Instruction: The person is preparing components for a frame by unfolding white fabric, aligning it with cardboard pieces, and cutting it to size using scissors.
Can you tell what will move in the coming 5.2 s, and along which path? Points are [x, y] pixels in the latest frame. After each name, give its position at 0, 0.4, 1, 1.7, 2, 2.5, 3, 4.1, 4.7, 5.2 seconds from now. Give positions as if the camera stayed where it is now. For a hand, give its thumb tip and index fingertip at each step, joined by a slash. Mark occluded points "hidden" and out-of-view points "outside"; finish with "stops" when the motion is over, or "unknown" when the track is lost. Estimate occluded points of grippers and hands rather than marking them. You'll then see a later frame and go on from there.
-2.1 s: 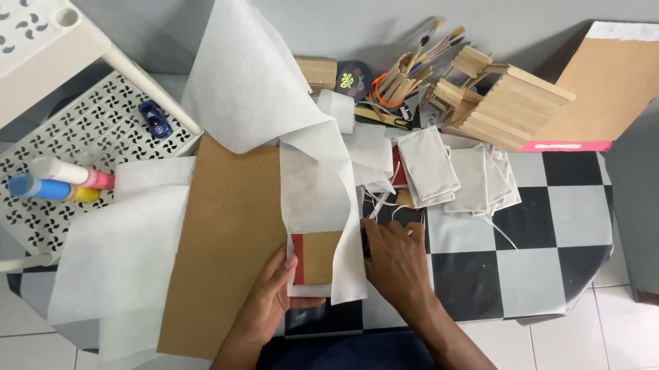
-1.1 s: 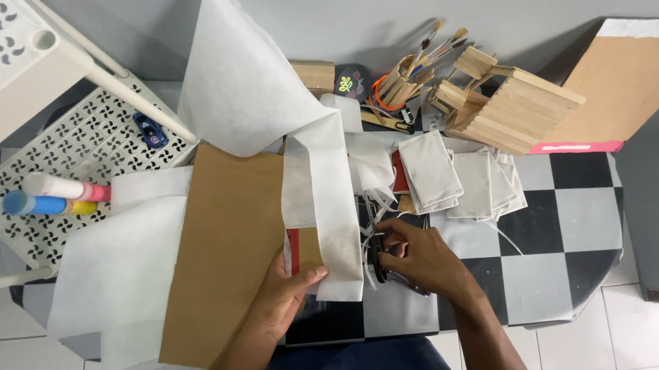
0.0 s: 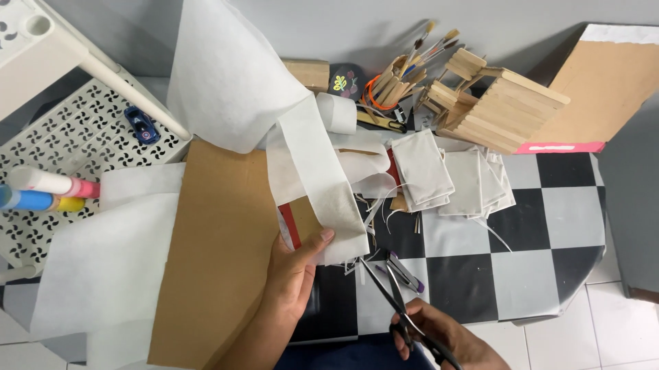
black-handled scissors: [401, 308] [395, 316] [395, 309] [370, 291] [366, 285] [368, 284] [370, 287] [361, 290] [355, 301] [354, 303]
small cardboard square with red stripe: [306, 221] [308, 224] [310, 226] [308, 231] [308, 230] [310, 231] [313, 232] [306, 232] [306, 240] [307, 245]
long white fabric sheet: [276, 113] [276, 117] [273, 116] [272, 120] [271, 120] [270, 120] [273, 123] [266, 125] [264, 129] [263, 130]
left hand: [332, 232]/[321, 205] [335, 235]/[323, 209] [339, 237]/[325, 211] [339, 245]/[328, 217] [337, 243]/[328, 217] [340, 246]/[329, 223] [342, 248]/[327, 222] [334, 243]/[323, 220] [333, 252]/[323, 234] [334, 260]/[324, 245]
right hand: [443, 364]/[397, 322] [437, 361]/[386, 314] [434, 353]/[378, 312] [410, 329]/[355, 297] [407, 323]/[354, 296] [409, 324]/[355, 294] [420, 330]/[353, 296] [401, 331]/[351, 305] [396, 335]/[350, 308] [393, 333]/[351, 309]

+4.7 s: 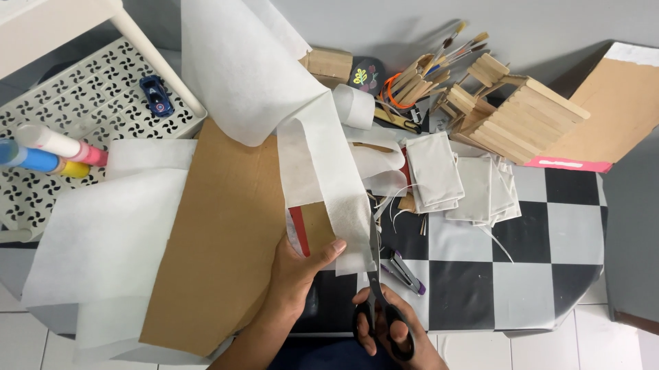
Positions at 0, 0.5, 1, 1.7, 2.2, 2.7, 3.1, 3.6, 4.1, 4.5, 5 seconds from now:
black-handled scissors: [376, 287] [376, 286] [382, 280] [386, 277] [386, 278] [386, 278] [384, 306] [401, 265] [403, 244] [403, 229] [395, 231]
small cardboard square with red stripe: [316, 228] [317, 232] [322, 239] [329, 248] [332, 254] [331, 255] [312, 244] [322, 261] [320, 273] [333, 293] [319, 308]
long white fabric sheet: [285, 111] [284, 112] [288, 114] [291, 118] [292, 120] [291, 119] [287, 118] [290, 122] [299, 125] [302, 135] [306, 143]
left hand: [343, 242]/[332, 224] [344, 250]/[333, 235] [351, 255]/[335, 235] [356, 265]/[339, 254] [358, 269]/[345, 255] [357, 271]/[345, 251] [310, 243]/[310, 242] [311, 269]/[298, 264] [306, 284]/[307, 228] [318, 298]/[320, 240] [295, 257]/[275, 278]
right hand: [403, 329]/[353, 301] [399, 327]/[354, 302] [401, 322]/[359, 295] [405, 319]/[388, 290] [407, 320]/[386, 291] [404, 320]/[387, 292] [420, 343]/[383, 311] [441, 301]/[401, 271] [412, 288]/[380, 245] [370, 259]/[375, 236] [369, 261]/[369, 230]

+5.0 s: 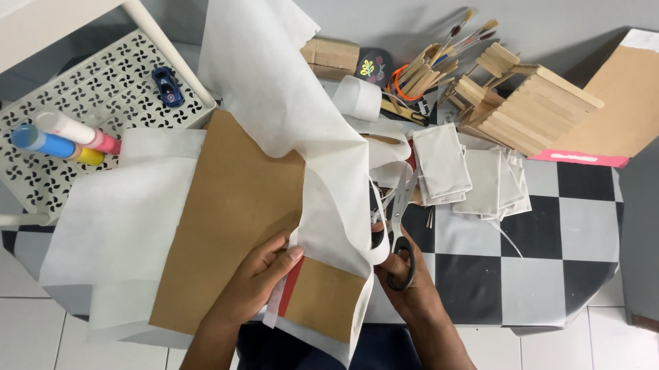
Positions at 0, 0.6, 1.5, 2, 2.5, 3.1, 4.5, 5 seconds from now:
black-handled scissors: [398, 224] [436, 213] [412, 158] [390, 114] [473, 197] [565, 289] [399, 230] [441, 220]
small cardboard square with red stripe: [322, 298] [330, 276] [160, 238] [187, 272] [332, 181] [345, 178] [337, 181] [343, 195]
long white fabric sheet: [311, 136] [315, 131] [277, 141] [301, 139] [549, 196] [498, 226] [489, 210] [496, 210]
left hand: [299, 248]/[279, 268] [387, 345]/[373, 291] [206, 253]/[182, 220] [223, 278]/[214, 250] [348, 208]/[347, 207] [361, 218]/[362, 201] [350, 217]/[347, 201] [356, 234]/[350, 201]
right hand: [373, 254]/[373, 223] [384, 232]/[403, 237] [367, 191]/[395, 158] [344, 156]/[372, 122] unknown

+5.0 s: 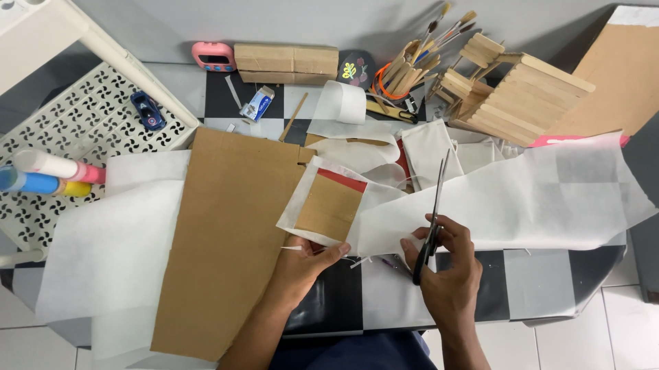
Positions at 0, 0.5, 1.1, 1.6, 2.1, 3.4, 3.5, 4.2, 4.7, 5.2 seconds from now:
black-handled scissors: [433, 222] [381, 325] [371, 303] [374, 284] [367, 276] [348, 263] [349, 262] [344, 262] [346, 260] [349, 260]
small cardboard square with red stripe: [332, 205] [343, 187] [352, 185] [356, 194] [344, 191] [328, 184] stops
long white fabric sheet: [489, 209] [494, 207] [506, 207] [511, 209] [499, 204] [483, 195] stops
left hand: [347, 244]/[340, 209] [357, 228]/[354, 209] [368, 227]/[357, 200] [373, 235]/[366, 216] [358, 230]/[352, 213] [343, 225]/[331, 206] [344, 225]/[332, 208] [343, 225]/[329, 205] [345, 224]/[330, 206] [348, 226]/[334, 211]
right hand: [405, 246]/[430, 221] [384, 363]/[376, 347] [359, 342]/[352, 298] [363, 316]/[357, 281] [354, 312]/[347, 274] [339, 300]/[325, 267] [339, 298]/[326, 270] [333, 297]/[326, 272] [336, 294]/[329, 271] [339, 292]/[330, 270]

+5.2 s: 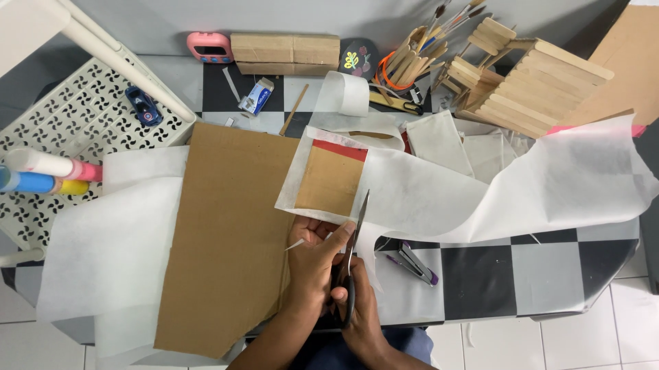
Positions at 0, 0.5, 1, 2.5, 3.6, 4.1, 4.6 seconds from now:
black-handled scissors: [351, 257] [356, 254] [357, 254] [355, 250] [354, 242] stops
small cardboard square with red stripe: [331, 178] [338, 183] [337, 181] [322, 191] [317, 201] [315, 204] [316, 208]
long white fabric sheet: [491, 195] [491, 195] [493, 196] [490, 204] stops
left hand: [350, 223]/[336, 207] [354, 226]/[343, 217] [353, 221]/[349, 199] [344, 225]/[341, 228] [340, 233]/[334, 238] [337, 235]/[331, 225] [340, 239]/[334, 236]
right hand: [341, 291]/[332, 267] [345, 286]/[333, 266] [346, 288]/[335, 260] [346, 287]/[334, 259] [344, 280]/[335, 251] stops

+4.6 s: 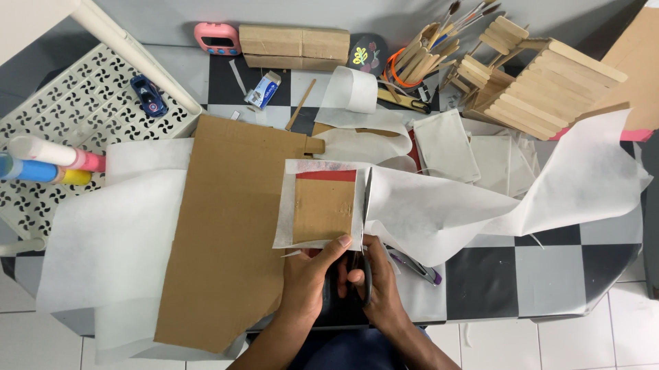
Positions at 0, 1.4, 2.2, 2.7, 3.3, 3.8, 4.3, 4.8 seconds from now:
black-handled scissors: [366, 237] [371, 226] [368, 227] [371, 226] [370, 224] [372, 220] [426, 193] [401, 193]
small cardboard square with red stripe: [324, 206] [329, 214] [328, 215] [327, 216] [325, 217] [321, 221] [265, 210] [265, 199]
left hand: [348, 237]/[342, 234] [353, 244]/[347, 242] [350, 243]/[346, 232] [355, 245]/[352, 246] [351, 247]/[348, 245] [345, 250]/[339, 227] [293, 240]/[281, 213] [285, 230]/[280, 206]
right hand: [356, 276]/[345, 249] [363, 267]/[353, 247] [356, 262]/[354, 245] [363, 269]/[353, 247] [361, 265]/[355, 245] [363, 262]/[357, 235] [423, 226]/[433, 189] [419, 221]/[420, 186]

